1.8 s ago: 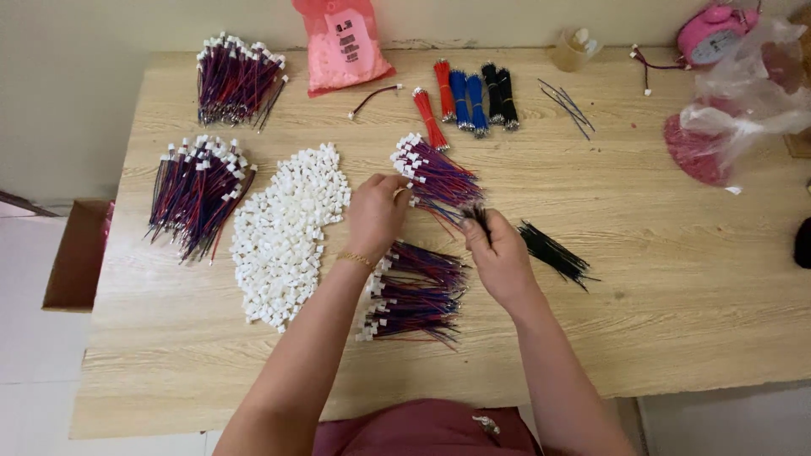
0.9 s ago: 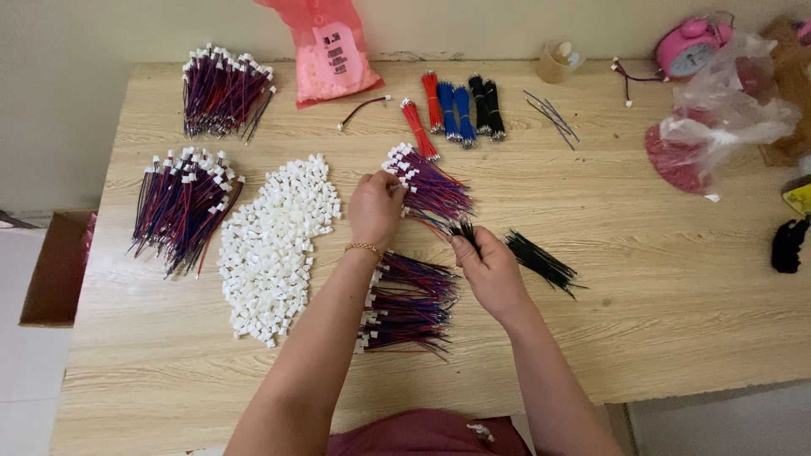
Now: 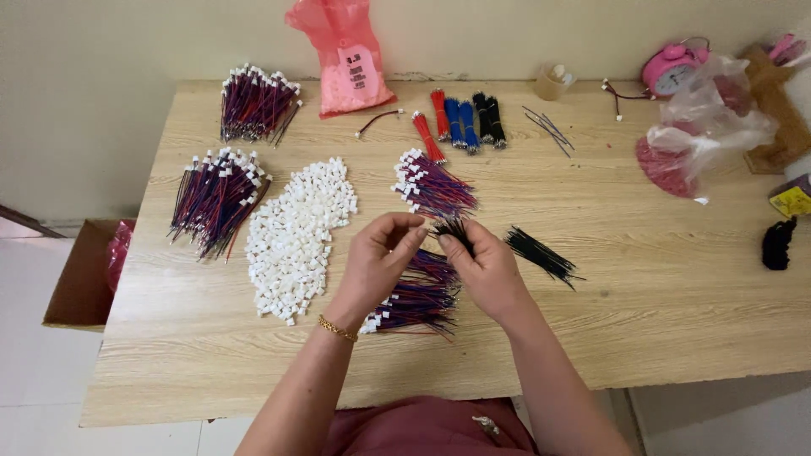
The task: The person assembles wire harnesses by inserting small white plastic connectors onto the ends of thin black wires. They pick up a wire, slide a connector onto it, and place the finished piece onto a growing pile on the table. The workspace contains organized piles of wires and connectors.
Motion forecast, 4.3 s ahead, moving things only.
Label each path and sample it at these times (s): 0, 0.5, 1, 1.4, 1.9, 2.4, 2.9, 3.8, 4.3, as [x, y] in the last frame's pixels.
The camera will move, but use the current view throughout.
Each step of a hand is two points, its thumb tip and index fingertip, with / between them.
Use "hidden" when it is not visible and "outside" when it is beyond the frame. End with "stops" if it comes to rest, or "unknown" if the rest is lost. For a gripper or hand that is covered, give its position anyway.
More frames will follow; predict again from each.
bunch of black wires: [455, 232] [450, 238] [457, 237] [454, 237] [451, 239] [447, 238] [448, 242] [475, 189] [456, 185]
left hand: [423, 230]/[423, 220] [421, 235]/[427, 233] [414, 235]/[420, 226] [414, 235]/[422, 227] [414, 236]/[422, 229] [415, 236]/[422, 230] [425, 245]/[431, 240] [423, 177]/[421, 168] [417, 178]/[421, 169]
right hand: [442, 233]/[441, 235] [437, 241]/[434, 240] [444, 240]/[445, 238] [443, 241]/[448, 234] [440, 244]/[448, 239] [436, 247]/[443, 238] [433, 248]/[442, 242] [469, 192]/[464, 207] [447, 185]/[447, 203]

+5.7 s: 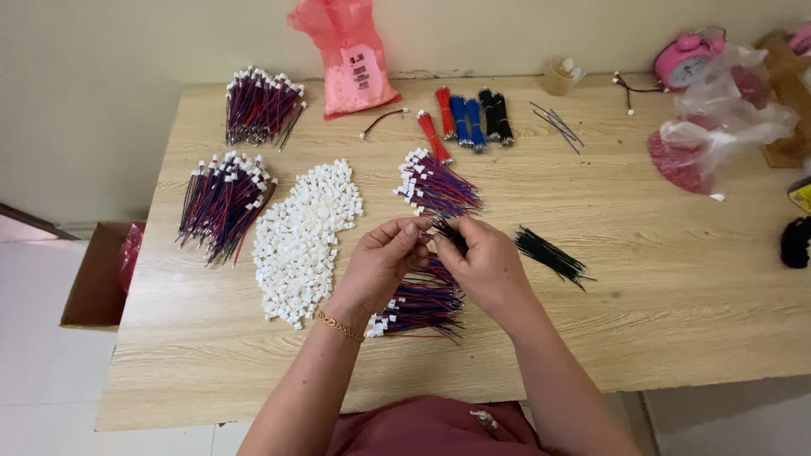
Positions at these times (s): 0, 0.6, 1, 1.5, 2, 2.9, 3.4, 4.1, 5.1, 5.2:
bunch of black wires: [452, 234] [446, 233] [441, 231] [492, 190] [468, 196] [451, 226] [451, 230] [453, 229] [494, 202] [501, 197]
red and blue wire harness with white connector: hidden hidden hidden hidden [442, 205] [431, 227] [428, 234] [432, 235] [435, 246] [435, 246]
left hand: [413, 226]/[426, 225] [425, 228]/[434, 227] [424, 230]/[431, 233] [419, 203]/[417, 193] [422, 194]/[424, 190] [418, 228]/[424, 221] [412, 229]/[418, 219] [420, 227]/[427, 221] [410, 239]/[412, 232] [403, 226]/[407, 223]
right hand: [436, 240]/[442, 233] [435, 237]/[444, 229] [430, 233]/[431, 230] [483, 191]/[474, 201] [465, 200]/[457, 208] [430, 228]/[433, 228] [434, 234]/[440, 230] [438, 234]/[446, 231] [479, 203]/[471, 213] [492, 200]/[482, 208]

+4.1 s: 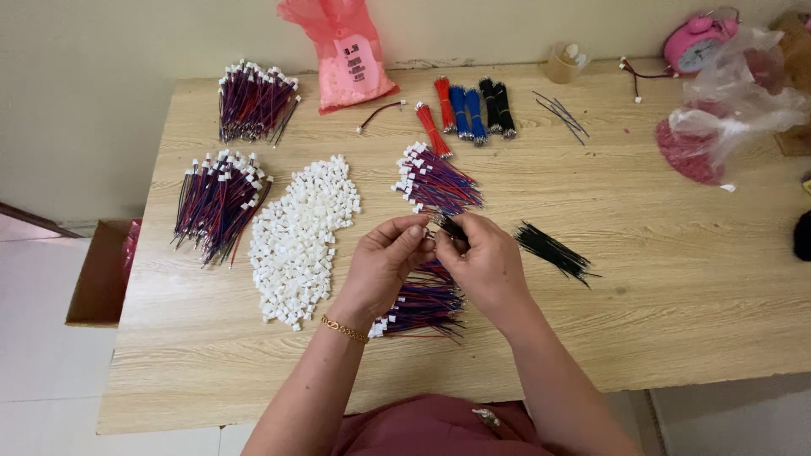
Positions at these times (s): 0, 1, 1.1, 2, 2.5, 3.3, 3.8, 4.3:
bunch of black wires: [452, 229] [495, 201] [502, 194] [470, 197] [476, 203] [459, 227] [464, 240] [462, 243]
red and blue wire harness with white connector: hidden hidden hidden hidden [446, 183] [442, 228] [437, 237] [438, 243]
left hand: [418, 228]/[426, 220] [409, 238]/[411, 231] [402, 224]/[406, 220] [423, 173]/[420, 162] [427, 178]/[425, 174] [432, 227]/[436, 220] [421, 235]/[428, 225] [420, 239]/[428, 229]
right hand: [436, 235]/[445, 232] [479, 202]/[471, 212] [493, 198]/[483, 206] [463, 194]/[460, 207] [472, 205]/[469, 215] [451, 230]/[446, 229] [447, 243]/[451, 236] [443, 247]/[448, 245]

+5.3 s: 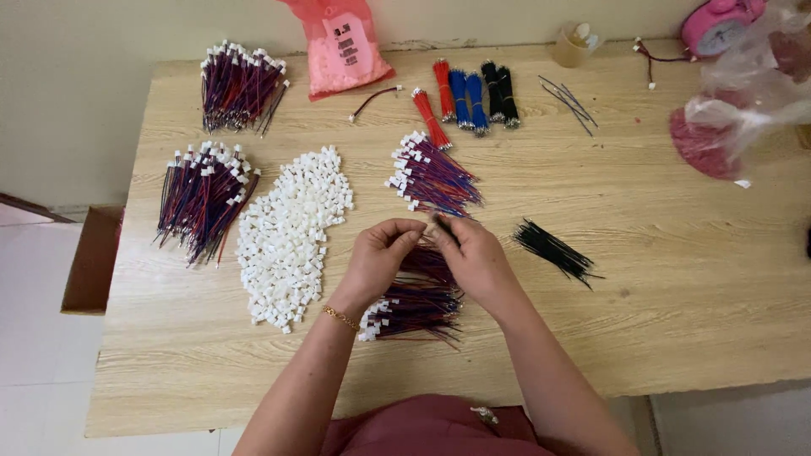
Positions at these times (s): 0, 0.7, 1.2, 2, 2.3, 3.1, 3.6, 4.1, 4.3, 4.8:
bunch of black wires: [444, 227] [472, 195] [461, 200] [458, 245] [461, 252] [452, 253] [491, 206] [477, 192] [471, 195] [464, 209]
red and blue wire harness with white connector: hidden [423, 171] [414, 180] [429, 239] [430, 249] [430, 249] [427, 240] hidden hidden hidden
red and blue wire harness with white connector: hidden hidden hidden hidden hidden hidden hidden hidden [433, 187] [436, 204]
left hand: [417, 232]/[422, 226] [399, 155]/[397, 151] [387, 175]/[394, 165] [416, 239]/[420, 230] [411, 244]/[419, 232] [420, 245]/[428, 237] [398, 225]/[399, 221] [414, 179]/[408, 171] [414, 180]/[411, 173] [416, 201]/[420, 194]
right hand: [432, 228]/[435, 230] [466, 197]/[465, 212] [456, 207]/[454, 216] [436, 248]/[437, 242] [437, 255]/[439, 252] [436, 256]/[438, 248] [479, 206]/[470, 213] [472, 199]/[466, 213] [467, 195]/[462, 216] [460, 213]/[456, 227]

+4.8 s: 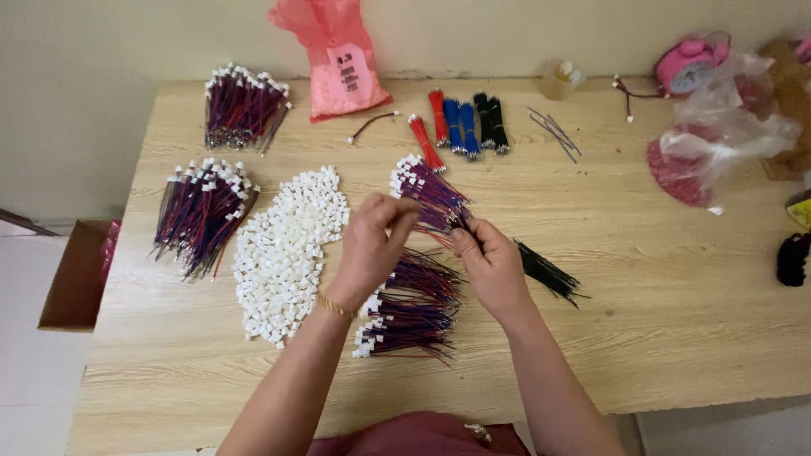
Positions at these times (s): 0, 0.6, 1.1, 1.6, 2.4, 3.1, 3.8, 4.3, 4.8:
bunch of black wires: [461, 223] [464, 252] [460, 263] [460, 262] [476, 227] [469, 212] [460, 224] [453, 243] [450, 260]
red and blue wire harness with white connector: [435, 218] [438, 250] [432, 253] [432, 259] [431, 258] hidden hidden hidden hidden
red and blue wire harness with white connector: hidden hidden hidden hidden hidden hidden [426, 216] [430, 235] [430, 256]
left hand: [415, 215]/[420, 209] [422, 248]/[429, 239] [413, 246]/[420, 238] [416, 253]/[426, 243] [404, 250]/[409, 241] [398, 207]/[397, 196] [401, 209]/[397, 202] [413, 239]/[420, 228] [423, 256]/[425, 251]
right hand: [458, 227]/[453, 241] [444, 253]/[443, 249] [436, 263]/[440, 256] [442, 264]/[446, 257] [465, 226]/[460, 233] [467, 220]/[462, 233] [456, 230]/[452, 237] [445, 243]/[437, 242] [430, 259]/[430, 254]

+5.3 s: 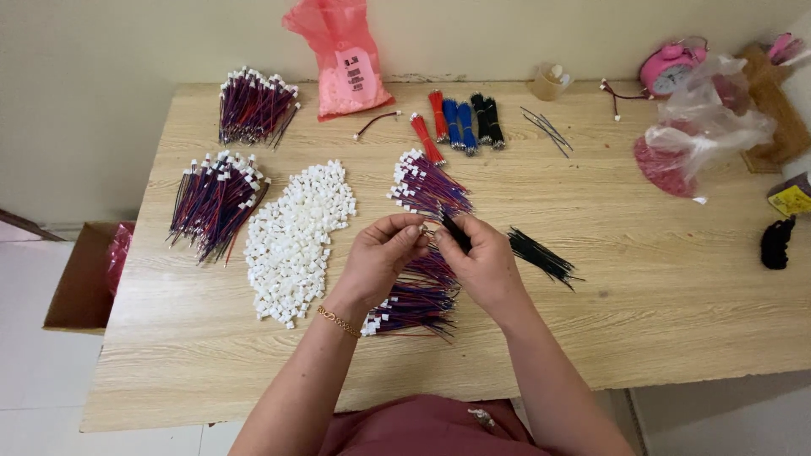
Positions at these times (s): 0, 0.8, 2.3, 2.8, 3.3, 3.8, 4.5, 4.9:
bunch of black wires: [455, 232] [443, 229] [461, 206] [462, 213] [468, 221] [467, 220] [457, 237] [466, 234]
red and blue wire harness with white connector: hidden hidden [436, 209] [438, 215] [443, 223] [444, 215] [442, 236] [441, 243]
left hand: [415, 228]/[421, 221] [416, 228]/[421, 222] [419, 214]/[414, 208] [422, 212]/[421, 207] [432, 220]/[431, 215] [430, 210]/[433, 204] [433, 232]/[435, 226] [423, 236]/[429, 232]
right hand: [436, 232]/[436, 231] [430, 232]/[436, 229] [458, 209]/[457, 222] [456, 219]/[455, 218] [463, 227]/[461, 227] [463, 228]/[459, 227] [446, 240]/[445, 234] [449, 240]/[451, 233]

